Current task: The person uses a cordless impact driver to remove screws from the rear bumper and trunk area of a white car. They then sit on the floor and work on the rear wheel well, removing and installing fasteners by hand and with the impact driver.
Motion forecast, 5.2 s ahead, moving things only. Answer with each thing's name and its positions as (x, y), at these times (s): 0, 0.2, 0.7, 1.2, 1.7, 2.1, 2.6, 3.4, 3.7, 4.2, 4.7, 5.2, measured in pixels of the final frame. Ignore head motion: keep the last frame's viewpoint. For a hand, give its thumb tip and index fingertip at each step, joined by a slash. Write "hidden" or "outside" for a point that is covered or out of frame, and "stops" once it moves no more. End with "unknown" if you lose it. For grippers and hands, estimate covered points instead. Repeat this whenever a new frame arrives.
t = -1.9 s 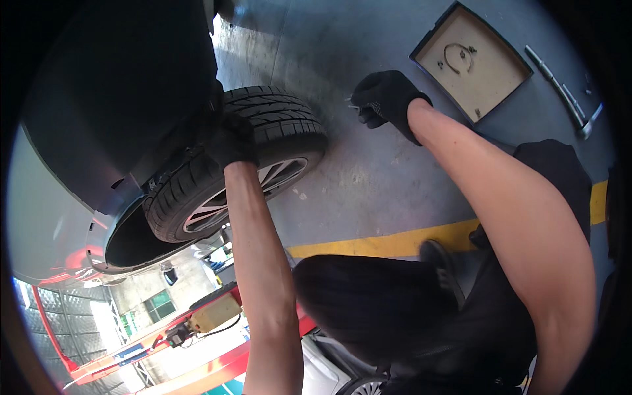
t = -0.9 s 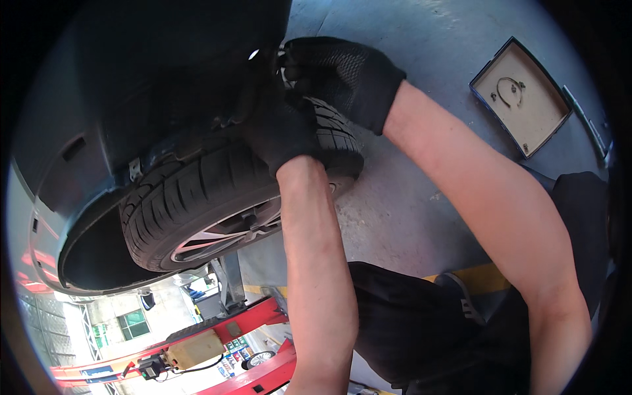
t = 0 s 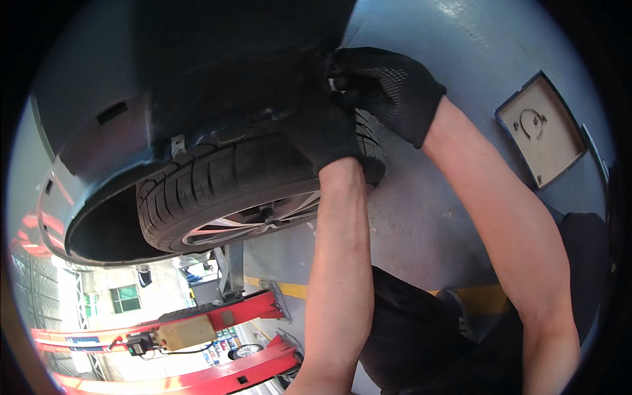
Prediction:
left hand: (316, 77)/(320, 71) (328, 78)/(320, 65) (337, 80)/(328, 70) (339, 85)/(325, 62) (334, 85)/(324, 64) (337, 80)/(324, 60) (331, 83)/(324, 65) (333, 78)/(321, 63) (333, 77)/(322, 68) (337, 76)/(327, 67) (346, 66)/(329, 69) (342, 61)/(340, 61)
right hand: (343, 71)/(330, 60) (354, 87)/(340, 62) (357, 81)/(342, 61) (353, 57)/(342, 62) (359, 81)/(342, 61) (360, 76)/(340, 58) (364, 86)/(342, 57) (366, 76)/(343, 57) (362, 86)/(342, 66) (371, 74)/(350, 53) (378, 59)/(357, 46) (402, 49)/(377, 26)

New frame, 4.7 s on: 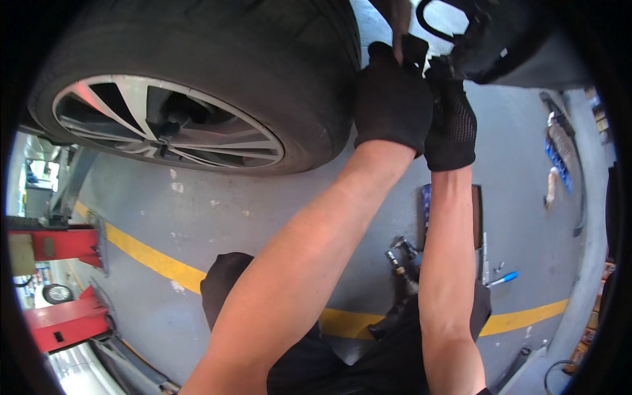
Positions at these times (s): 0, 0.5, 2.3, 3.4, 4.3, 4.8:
small metal screw: hidden hidden hidden (449, 181) (436, 82) hidden
handful of dark fasteners: hidden hidden (417, 200) hidden (383, 167) (376, 177)
left hand: (415, 74)/(398, 59) (433, 73)/(417, 67) (415, 184)/(429, 181) (428, 178)/(433, 180) (404, 138)/(406, 164) (399, 146)/(399, 174)
right hand: (426, 91)/(428, 71) (443, 104)/(446, 77) (447, 204)/(448, 204) (442, 187)/(449, 174) (454, 99)/(442, 92) (451, 80)/(440, 69)

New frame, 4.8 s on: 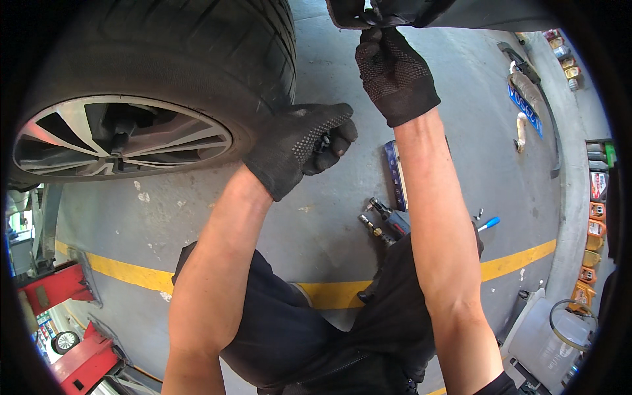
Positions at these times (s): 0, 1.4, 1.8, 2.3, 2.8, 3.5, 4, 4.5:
left hand: (342, 106)/(348, 134) (344, 108)/(349, 135) (345, 109)/(349, 135) (346, 112)/(349, 138) (345, 113)/(348, 139) (343, 112)/(347, 142) (345, 111)/(348, 139) (355, 112)/(357, 141)
right hand: (392, 33)/(378, 23) (389, 27)/(376, 21) (375, 35)/(363, 29) (393, 28)/(383, 21) (390, 29)/(375, 18) (354, 47)/(354, 42) (347, 40)/(353, 38) (378, 27)/(370, 34)

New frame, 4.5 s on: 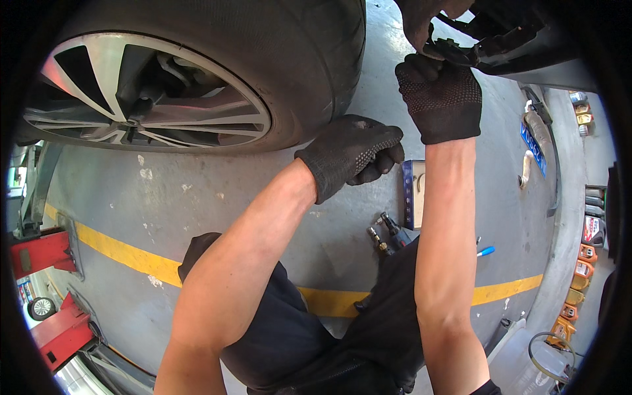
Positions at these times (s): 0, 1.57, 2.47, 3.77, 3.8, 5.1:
black cordless impact driver: (385, 252) (385, 252) (385, 252) (385, 252) (385, 252) (406, 275)
handful of dark fasteners: hidden hidden (367, 148) hidden hidden (420, 223)
left hand: (402, 132)/(397, 159) (390, 129)/(391, 156) (365, 109)/(386, 134) (436, 215)/(439, 214) (437, 216)/(439, 215) (409, 162)/(411, 162)
right hand: (439, 58)/(429, 61) (433, 67)/(423, 64) (415, 79)/(410, 75) (487, 253)/(485, 250) (487, 253)/(485, 250) (388, 263)/(390, 264)

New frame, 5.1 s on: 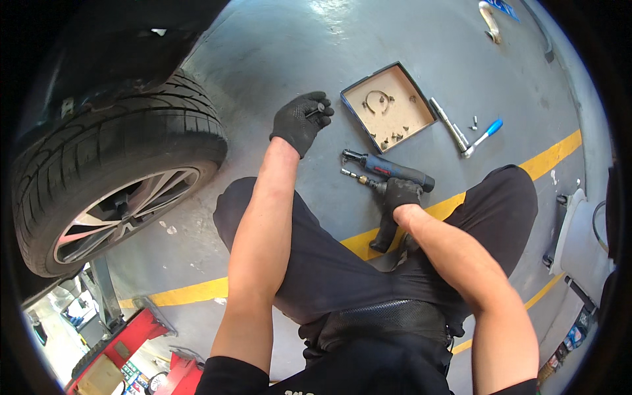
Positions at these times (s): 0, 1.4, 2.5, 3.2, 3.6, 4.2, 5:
black cordless impact driver: (392, 199) (209, 288) (164, 326) (86, 342) (89, 341) (92, 344) (79, 323)
dark washer-head screw: (318, 109) (121, 299) hidden hidden hidden hidden hidden
left hand: (317, 99)/(323, 96) (104, 296)/(118, 283) unknown
right hand: (384, 192)/(390, 190) (194, 280)/(182, 261) (121, 287)/(136, 263) (24, 277)/(47, 279) (30, 272)/(51, 277) (31, 274)/(50, 277) (24, 270)/(46, 269)

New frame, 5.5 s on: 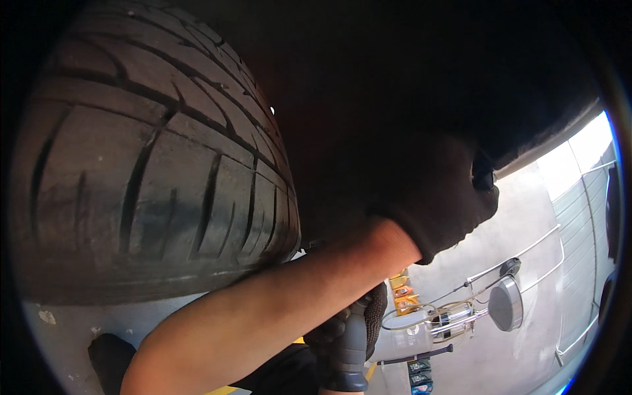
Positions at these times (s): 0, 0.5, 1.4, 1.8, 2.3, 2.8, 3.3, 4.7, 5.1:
black cordless impact driver: (348, 352) (349, 352) (348, 353) (340, 353) (335, 358) (342, 356) (336, 357) (363, 346) (349, 348)
left hand: (487, 188)/(469, 177) (489, 202)/(475, 182) (488, 208)/(476, 182) (488, 205)/(478, 184) (486, 207)/(475, 183) (488, 197)/(480, 181) (468, 172)/(467, 176) (462, 186)/(479, 162) (464, 179)/(479, 171)
right hand: (364, 278)/(349, 283) (363, 286)/(340, 293) (377, 291)/(347, 293) (362, 284)/(334, 283) (356, 286)/(328, 286) (355, 284)/(330, 283) (347, 294)/(321, 296) (372, 284)/(354, 281) (363, 277)/(336, 279)

